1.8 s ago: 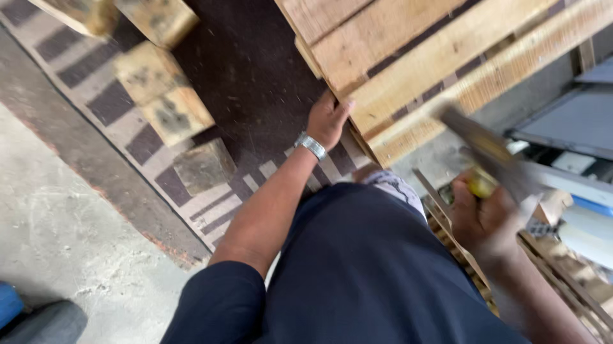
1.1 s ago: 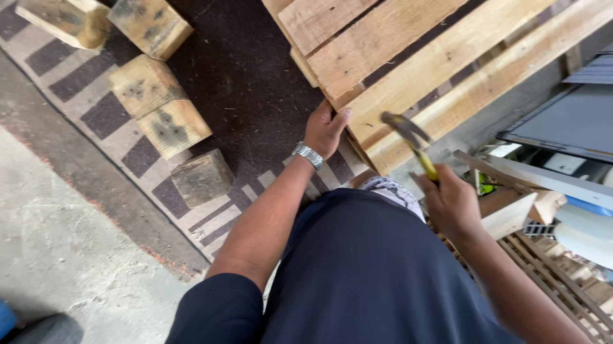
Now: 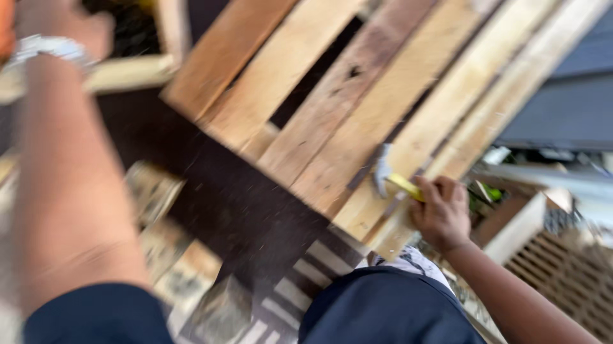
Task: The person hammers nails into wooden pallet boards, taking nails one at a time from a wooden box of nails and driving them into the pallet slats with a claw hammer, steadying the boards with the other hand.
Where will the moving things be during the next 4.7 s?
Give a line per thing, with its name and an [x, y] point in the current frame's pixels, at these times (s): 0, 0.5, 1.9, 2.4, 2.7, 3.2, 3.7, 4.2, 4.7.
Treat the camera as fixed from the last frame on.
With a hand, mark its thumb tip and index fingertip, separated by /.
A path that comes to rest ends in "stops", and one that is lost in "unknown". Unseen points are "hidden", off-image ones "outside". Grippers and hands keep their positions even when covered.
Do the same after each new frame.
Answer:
claw hammer with yellow and black handle: [410, 188] [398, 214] [399, 218] [415, 238] [452, 247] [556, 247] outside outside outside
bunch of dark nails: hidden hidden [31, 77] [62, 133] [295, 259] [509, 249] outside outside outside
left hand: [91, 3]/[87, 29] [149, 53]/[145, 62] [4, 41]/[24, 40] [46, 112]/[61, 102] [291, 252]/[300, 244] [509, 242]/[514, 245] outside outside outside
right hand: [413, 203]/[418, 181] [404, 229]/[409, 204] [403, 233]/[408, 213] [422, 254]/[426, 235] [455, 261]/[460, 246] [548, 278]/[553, 260] outside outside outside

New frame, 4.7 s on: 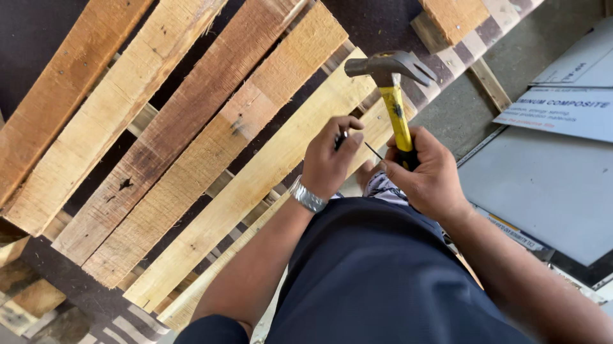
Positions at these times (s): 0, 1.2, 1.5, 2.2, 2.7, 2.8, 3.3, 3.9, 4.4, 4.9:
claw hammer with yellow and black handle: [400, 126] outside outside outside outside outside outside outside outside outside
bunch of dark nails: [340, 140] [346, 9] [350, 14] [360, 16] [361, 20] [361, 19] [322, 27] [319, 27] [325, 21] [328, 21]
single dark nail: [374, 152] outside outside outside [369, 4] outside outside stops
left hand: [358, 133]/[359, 126] outside [352, 0]/outside [355, 8]/outside [357, 11]/[363, 3] [361, 9]/outside [351, 48]/outside [350, 46]/[315, 3] [356, 38]/outside [357, 37]/outside
right hand: [384, 163]/[393, 145] outside outside outside outside outside outside outside/[437, 0] outside outside

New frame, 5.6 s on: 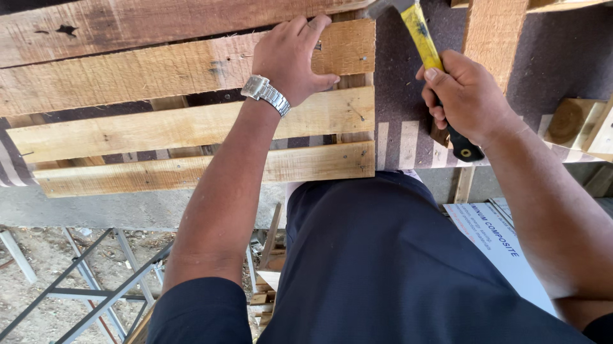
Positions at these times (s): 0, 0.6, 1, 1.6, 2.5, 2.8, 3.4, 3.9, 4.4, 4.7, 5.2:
claw hammer with yellow and black handle: [428, 54] [428, 58] [447, 93] [431, 110] [437, 100] [413, 115] [175, 151] [110, 147] [46, 97] [44, 86] [46, 103]
bunch of dark nails: [317, 45] [321, 48] [323, 49] [327, 52] [264, 62] [242, 65] outside outside outside outside outside
left hand: [336, 82]/[323, 20] [338, 82]/[327, 20] [341, 84]/[331, 22] [345, 85]/[335, 26] [347, 86]/[338, 27] [248, 61]/[239, 38] outside outside outside outside outside
right hand: [430, 69]/[423, 84] [431, 73]/[425, 87] [447, 113]/[451, 108] [444, 123]/[455, 107] [434, 121]/[439, 119] [402, 135]/[402, 146] [175, 168]/[185, 169] [110, 164]/[122, 158] [52, 113]/[61, 105] [52, 101]/[59, 94] [53, 118]/[63, 117]

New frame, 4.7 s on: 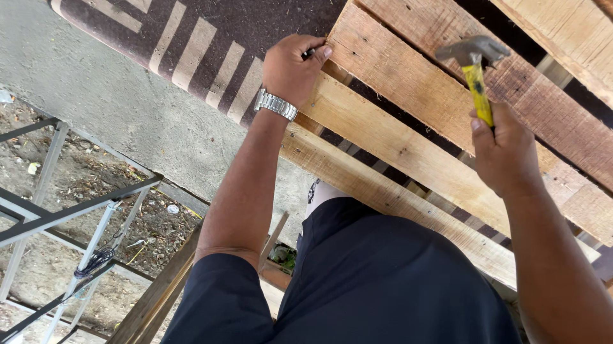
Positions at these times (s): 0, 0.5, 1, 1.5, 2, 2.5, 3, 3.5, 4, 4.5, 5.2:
claw hammer with yellow and black handle: [482, 103] [481, 123] [467, 139] [447, 140] [436, 135] [422, 111] [401, 102] [399, 103] [415, 101] [397, 98] [392, 99]
bunch of dark nails: [307, 54] [285, 58] [304, 33] [325, 51] [321, 51] [323, 58] [322, 59] [321, 58] [306, 46] hidden hidden
single dark nail: hidden hidden [331, 43] [347, 45] [344, 49] [347, 54] [347, 54] [346, 54] [346, 54] hidden hidden
left hand: [329, 49]/[322, 41] [283, 39]/[289, 39] [326, 30]/[329, 29] [351, 48]/[351, 46] [345, 49]/[344, 47] [343, 55]/[345, 50] [339, 55]/[344, 46] [339, 56]/[342, 44] [329, 46]/[327, 45] [330, 42]/[327, 54] [330, 41]/[319, 53]
right hand: [475, 121]/[476, 115] [474, 140]/[466, 138] [461, 158]/[454, 155] [443, 161]/[437, 154] [434, 155]/[428, 148] [418, 126]/[422, 117] [402, 117]/[408, 109] [397, 117]/[403, 110] [411, 115]/[413, 107] [399, 116]/[404, 113] [402, 115]/[408, 112]

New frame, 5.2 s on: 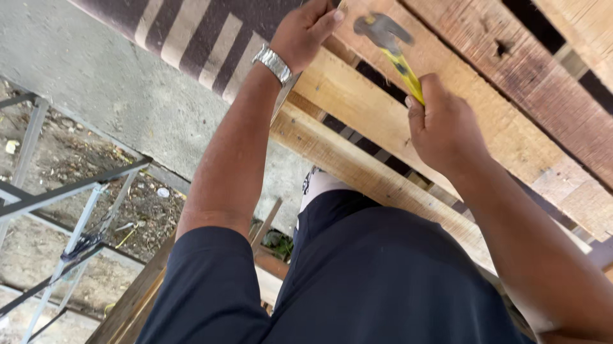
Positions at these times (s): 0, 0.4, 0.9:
claw hammer with yellow and black handle: [411, 81] [427, 88] [479, 172]
left hand: [342, 13]/[328, 27] [339, 16]/[325, 29] outside
right hand: [421, 99]/[428, 96] [418, 95]/[429, 82] [483, 191]/[491, 179]

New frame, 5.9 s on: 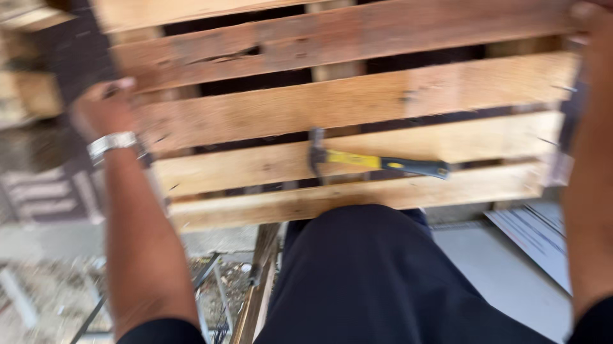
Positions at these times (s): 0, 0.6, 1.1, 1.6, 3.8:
bunch of dark nails: hidden [113, 89] [78, 21] [88, 20] [109, 89]
left hand: [129, 53]/[125, 59] [133, 60]/[131, 61] outside outside [126, 54]/[117, 61]

